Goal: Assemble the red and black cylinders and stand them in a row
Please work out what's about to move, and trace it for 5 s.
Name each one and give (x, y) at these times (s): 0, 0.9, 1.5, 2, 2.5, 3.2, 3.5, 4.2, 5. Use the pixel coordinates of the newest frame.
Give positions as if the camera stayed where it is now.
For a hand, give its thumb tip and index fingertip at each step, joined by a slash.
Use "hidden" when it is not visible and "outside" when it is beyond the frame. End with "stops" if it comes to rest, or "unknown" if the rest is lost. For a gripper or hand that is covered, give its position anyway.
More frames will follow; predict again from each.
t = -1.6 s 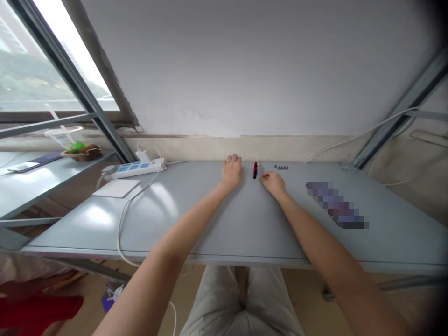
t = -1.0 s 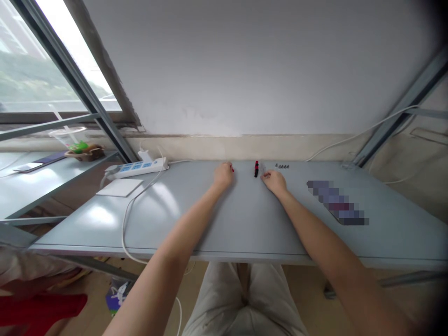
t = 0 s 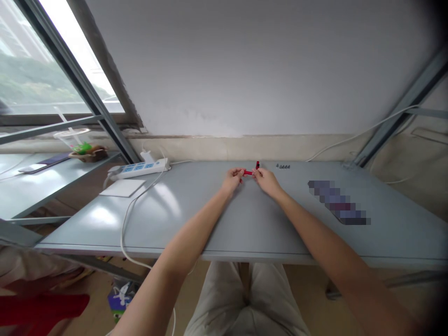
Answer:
red cylinder: (248, 173) (242, 171) (256, 174) (257, 177) (255, 179) (254, 173) (255, 175) (258, 175) (234, 164)
left hand: (243, 171)/(246, 171) (246, 173)/(246, 175) (258, 178)/(257, 178) (259, 182)/(256, 176) (254, 180)/(257, 176) (250, 173)/(251, 172) (251, 174)/(251, 173) (255, 175)/(254, 175) (237, 167)/(236, 168)
right hand: (253, 170)/(253, 178) (261, 181)/(261, 180) (263, 180)/(265, 180) (262, 181)/(264, 180) (263, 180)/(265, 179) (267, 179)/(267, 177) (268, 179)/(267, 177) (261, 179)/(258, 176) (258, 179)/(255, 176)

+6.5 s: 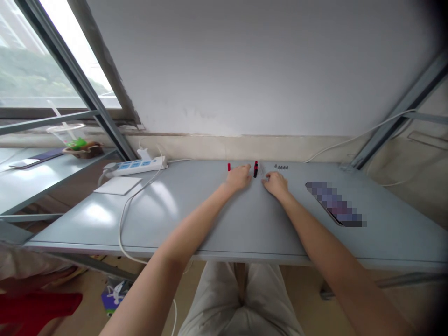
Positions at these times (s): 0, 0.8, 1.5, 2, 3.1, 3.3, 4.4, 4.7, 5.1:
black cylinder: (255, 175) (252, 176) (251, 175) (253, 175) (254, 176) (255, 178) (234, 167) stops
left hand: (250, 178)/(251, 170) (248, 177)/(247, 176) (246, 176)/(246, 175) (248, 175)/(248, 174) (250, 177)/(250, 176) (251, 177)/(250, 177) (222, 165)/(225, 167) stops
right hand: (263, 180)/(266, 178) (261, 178)/(264, 176) (262, 176)/(263, 176) (265, 178)/(265, 176) (258, 180)/(257, 177) (258, 180)/(256, 177) (235, 172)/(235, 171) (234, 172)/(234, 173) (245, 177)/(245, 173)

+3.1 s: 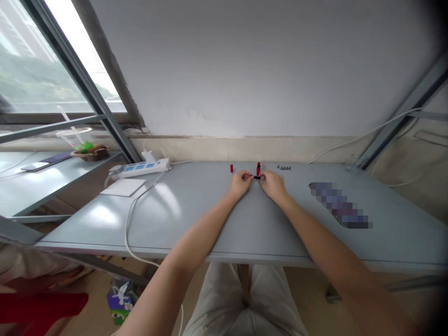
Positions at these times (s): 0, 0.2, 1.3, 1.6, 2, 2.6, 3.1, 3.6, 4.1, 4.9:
black cylinder: (257, 177) (257, 178) (237, 168) stops
red cylinder: (258, 171) (258, 171) (258, 171) (258, 171) (258, 171) (257, 172) (255, 173) (253, 175) stops
left hand: (253, 177)/(252, 177) (254, 178)/(253, 178) (224, 166)/(227, 168) (224, 166)/(228, 169) (227, 166)/(231, 169) (256, 183)/(258, 170) (252, 177)/(254, 173) (250, 177)/(251, 177) (245, 178)/(246, 178) (246, 177)/(248, 177)
right hand: (261, 181)/(259, 177) (260, 181)/(259, 178) (237, 173)/(237, 172) (237, 173)/(237, 174) (248, 178)/(247, 174) (261, 184)/(261, 179) (260, 183)/(260, 178) (259, 182)/(260, 177) (261, 177)/(259, 175) (266, 171)/(266, 174)

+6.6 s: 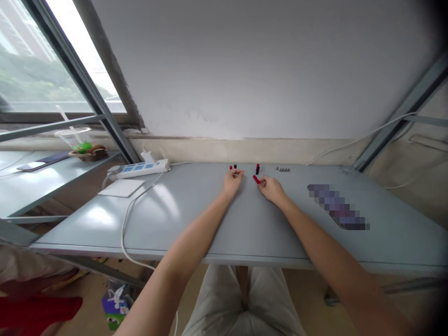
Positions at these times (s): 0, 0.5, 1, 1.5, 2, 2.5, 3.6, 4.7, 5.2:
red cylinder: (256, 179) (243, 172) (241, 169) stops
black cylinder: (257, 171) (257, 171) (257, 171) (257, 171) (257, 171) (258, 171) (256, 173) (247, 177) (250, 176)
left hand: (243, 173)/(244, 174) (229, 170)/(231, 171) (228, 170)/(230, 171) (232, 172)/(234, 173) (252, 183)/(256, 174) (255, 177)/(257, 173) (253, 174)/(254, 170) (243, 178)/(243, 177) (245, 178)/(245, 176)
right hand: (259, 185)/(257, 184) (243, 178)/(243, 179) (241, 174)/(241, 175) (249, 181)/(247, 181) (264, 182)/(263, 180) (266, 183)/(261, 180) (261, 181)/(259, 176) (265, 172)/(263, 173) (266, 169)/(266, 173)

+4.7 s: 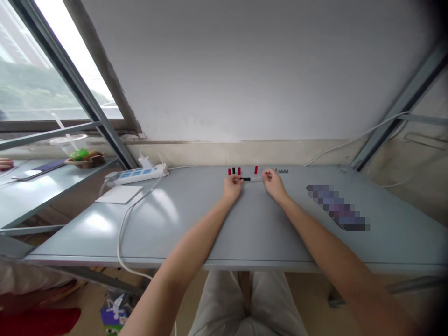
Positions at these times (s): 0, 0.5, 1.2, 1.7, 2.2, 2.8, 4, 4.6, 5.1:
red cylinder: (256, 170) (256, 170) (256, 170) (256, 170) (256, 170) (256, 170) (256, 170) (257, 170) (251, 182)
left hand: (242, 181)/(242, 179) (244, 180)/(244, 178) (249, 182)/(248, 181) (245, 179)/(245, 179) (248, 181)/(247, 179) (234, 176)/(235, 177) (246, 188)/(247, 192) (246, 189)/(247, 192) (246, 185)/(248, 181)
right hand: (263, 174)/(262, 175) (264, 171)/(265, 175) (255, 176)/(258, 180) (253, 181)/(255, 181) (256, 186)/(255, 183) (248, 180)/(248, 180) (260, 178)/(262, 176) (256, 174)/(257, 173) (252, 186)/(253, 188)

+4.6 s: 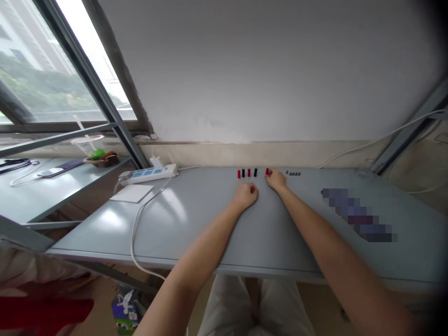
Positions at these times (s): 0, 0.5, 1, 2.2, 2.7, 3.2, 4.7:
red cylinder: (267, 172) (262, 184) (258, 182) (261, 181) (264, 174) stops
left hand: (255, 191)/(257, 194) (256, 187)/(258, 183) (253, 181)/(255, 179) (256, 183)/(257, 181) (250, 185)/(252, 183) (254, 187)/(255, 190) (259, 192)/(262, 189)
right hand: (266, 175)/(267, 175) (262, 188)/(262, 190) (262, 185)/(262, 186) (265, 183)/(261, 180) (262, 180)/(262, 180) (260, 178)/(261, 178) (265, 186)/(263, 181)

